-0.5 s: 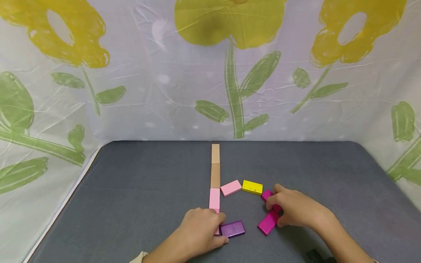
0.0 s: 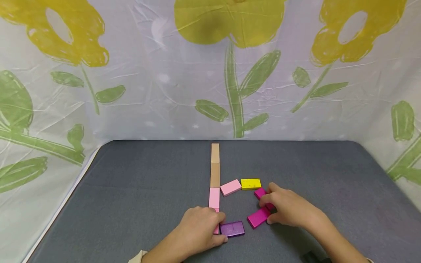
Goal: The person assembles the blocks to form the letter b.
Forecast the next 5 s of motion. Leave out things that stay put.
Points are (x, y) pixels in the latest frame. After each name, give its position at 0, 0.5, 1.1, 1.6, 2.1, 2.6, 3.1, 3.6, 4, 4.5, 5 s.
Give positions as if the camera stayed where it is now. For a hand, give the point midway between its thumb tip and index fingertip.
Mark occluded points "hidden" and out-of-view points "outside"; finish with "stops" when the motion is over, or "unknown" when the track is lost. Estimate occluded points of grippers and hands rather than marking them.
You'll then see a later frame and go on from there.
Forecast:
magenta block: (259, 217) (254, 219) (254, 222) (254, 225) (254, 228) stops
magenta block: (264, 198) (257, 201) (257, 202) (256, 204) (254, 207) (255, 207) (260, 206) (261, 205) (261, 206) (263, 206) (266, 206)
left hand: (221, 234) (221, 234) (220, 234) (220, 236) (217, 237) (214, 230) (215, 231) (218, 200) (236, 187) stops
right hand: (259, 215) (254, 218) (255, 220) (255, 221) (254, 225) (254, 226) (259, 220) (256, 199) (247, 189) (249, 190) (251, 192)

